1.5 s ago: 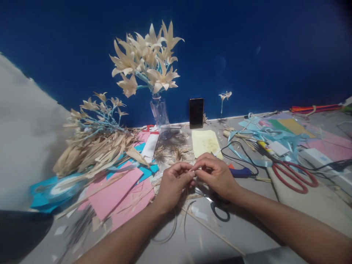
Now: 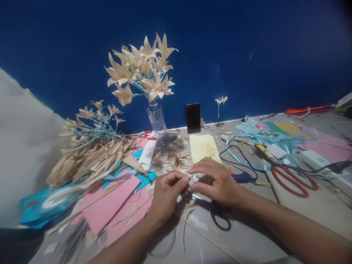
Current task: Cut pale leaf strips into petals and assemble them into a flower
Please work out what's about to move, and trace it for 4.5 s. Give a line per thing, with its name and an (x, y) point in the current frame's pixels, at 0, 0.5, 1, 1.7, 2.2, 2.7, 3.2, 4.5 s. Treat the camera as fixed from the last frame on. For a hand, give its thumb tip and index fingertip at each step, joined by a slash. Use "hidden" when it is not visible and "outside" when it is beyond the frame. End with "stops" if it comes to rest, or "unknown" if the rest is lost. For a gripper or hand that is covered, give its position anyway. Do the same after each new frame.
thin pale leaf strip: (190, 179) (191, 179) (190, 176) (191, 183) (193, 183) (191, 190) (201, 190) (192, 184)
right hand: (191, 184)/(189, 176) (195, 176)/(193, 179) (198, 171)/(195, 174) (192, 179)/(191, 182) (195, 178)/(191, 179) (194, 181)/(193, 182) (193, 179)/(194, 183) (190, 178)/(193, 179)

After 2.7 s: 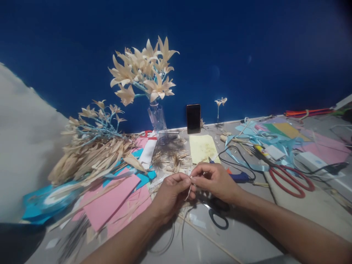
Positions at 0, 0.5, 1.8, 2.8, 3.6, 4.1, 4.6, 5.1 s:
thin pale leaf strip: (190, 188) (200, 189) (191, 183) (191, 183) (188, 186) (191, 181) (179, 175) (189, 177)
left hand: (194, 180)/(191, 185) (190, 175)/(187, 181) (193, 180)/(189, 184) (192, 181)/(192, 184) (191, 180)/(189, 188) (193, 178)/(189, 184) (180, 170)/(181, 172) (192, 176)/(191, 171)

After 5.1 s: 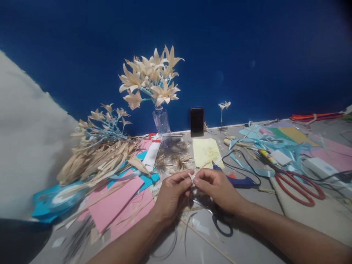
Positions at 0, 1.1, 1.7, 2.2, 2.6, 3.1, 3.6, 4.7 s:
thin pale leaf strip: (192, 180) (190, 183) (192, 186) (196, 183) (194, 185) (192, 188) (192, 190) (191, 183)
left hand: (195, 179)/(195, 174) (190, 174)/(193, 169) (193, 178)/(184, 187) (196, 182)/(201, 184) (197, 184)/(200, 185) (195, 182)/(189, 187) (195, 180)/(196, 181) (195, 180)/(198, 183)
right hand: (193, 180)/(199, 187) (191, 185)/(194, 191) (193, 194)/(197, 199) (196, 189)/(199, 196) (195, 192)/(200, 199) (194, 192)/(200, 199) (195, 194)/(199, 201) (193, 189)/(197, 198)

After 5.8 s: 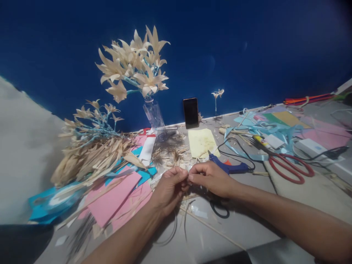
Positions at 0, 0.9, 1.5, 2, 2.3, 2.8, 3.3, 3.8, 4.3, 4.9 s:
left hand: (190, 170)/(184, 179) (186, 167)/(191, 166) (191, 172)/(187, 177) (191, 174)/(184, 180) (191, 173)/(190, 168) (188, 168)/(184, 172) (188, 174)/(184, 175) (191, 175)/(190, 171) (191, 172)/(188, 176) (184, 168)/(184, 169)
right hand: (190, 179)/(190, 185) (186, 173)/(188, 178) (188, 181)/(188, 185) (187, 185)/(189, 182) (188, 177)/(192, 177) (193, 175)/(190, 174) (190, 177)/(186, 177) (191, 173)/(194, 176) (193, 166)/(192, 168) (191, 177)/(190, 178)

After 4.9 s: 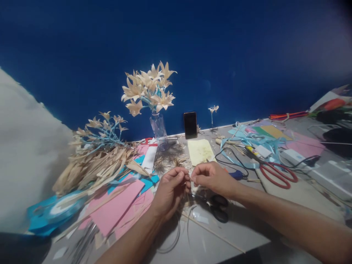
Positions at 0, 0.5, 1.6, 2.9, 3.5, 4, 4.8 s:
thin pale leaf strip: (190, 180) (195, 186) (197, 189) (177, 167) (179, 173) (175, 171) (175, 171)
left hand: (188, 172)/(187, 174) (199, 182)/(195, 186) (202, 188)/(197, 193) (177, 168)/(174, 175) (179, 171)/(177, 178) (174, 168)/(173, 176) (175, 169)/(174, 177)
right hand: (194, 181)/(193, 183) (197, 185)/(198, 189) (196, 187)/(197, 187) (209, 150)/(208, 154) (223, 163)/(224, 169) (183, 143)/(180, 143) (183, 135)/(183, 137)

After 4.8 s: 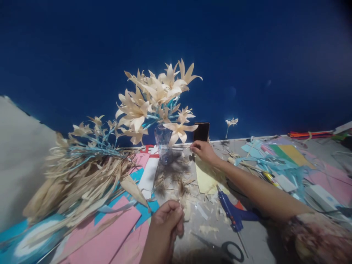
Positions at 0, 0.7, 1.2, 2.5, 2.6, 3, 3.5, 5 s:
thin pale leaf strip: (182, 206) (196, 219) (199, 221) (187, 206) (186, 206) (185, 209) (192, 227) (194, 210)
small pale leaf petal: (191, 147) (201, 207) (206, 206) (194, 217) (195, 217) (197, 220) (199, 237) hidden
left hand: (183, 206)/(180, 213) (196, 221)/(192, 224) (199, 221)/(197, 224) (192, 212)/(189, 214) (193, 213)/(189, 215) (191, 215)/(188, 216) (197, 227)/(192, 230) (197, 213)/(190, 215)
right hand: (191, 148)/(190, 150) (206, 205)/(201, 208) (210, 208)/(206, 206) (200, 232)/(196, 225) (198, 232)/(196, 226) (202, 226)/(204, 230) (205, 241)/(209, 243) (227, 221)/(220, 214)

